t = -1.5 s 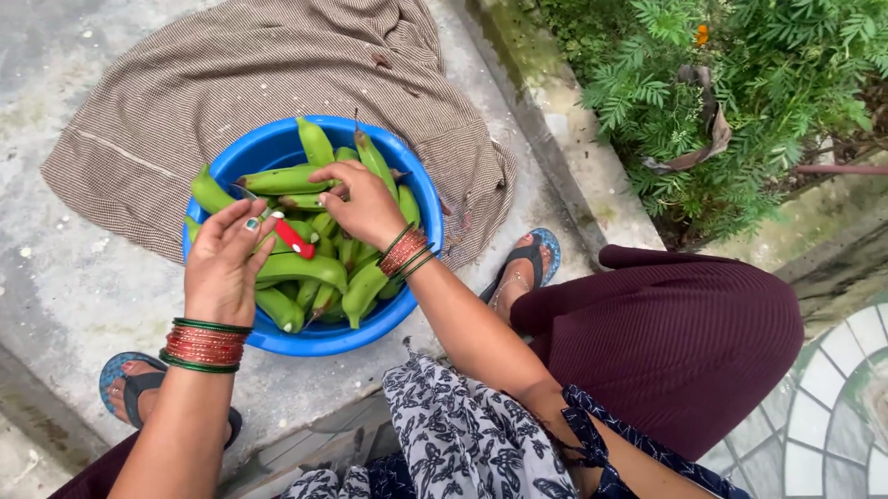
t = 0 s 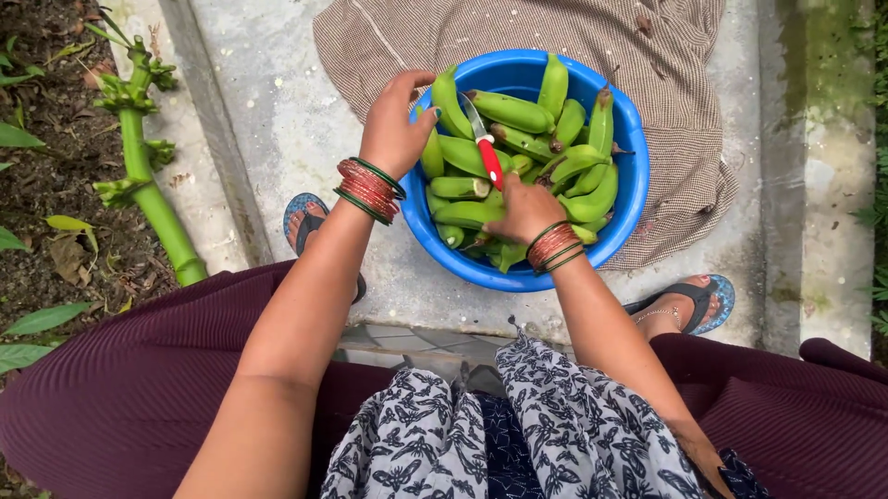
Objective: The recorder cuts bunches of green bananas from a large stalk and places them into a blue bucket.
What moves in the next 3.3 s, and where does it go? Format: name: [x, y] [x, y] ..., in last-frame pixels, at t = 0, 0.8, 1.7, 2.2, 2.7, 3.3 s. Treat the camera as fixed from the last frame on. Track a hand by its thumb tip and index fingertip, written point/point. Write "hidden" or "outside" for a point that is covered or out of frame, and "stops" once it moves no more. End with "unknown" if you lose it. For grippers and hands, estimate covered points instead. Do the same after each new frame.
red-handled knife: [484, 143] [469, 167] [650, 136] [633, 123] stops
green banana: hidden hidden hidden [516, 199] [525, 186] [541, 172]
left hand: [433, 112]/[429, 75] [434, 169]/[428, 119] [490, 219]/[492, 194] [516, 166]/[502, 132] [522, 159]/[528, 145] [513, 131]/[508, 126]
right hand: [488, 222]/[512, 187] [482, 158]/[491, 134] [650, 146]/[670, 134] [538, 179]/[554, 157] [555, 151]/[559, 125] [587, 120]/[572, 121]

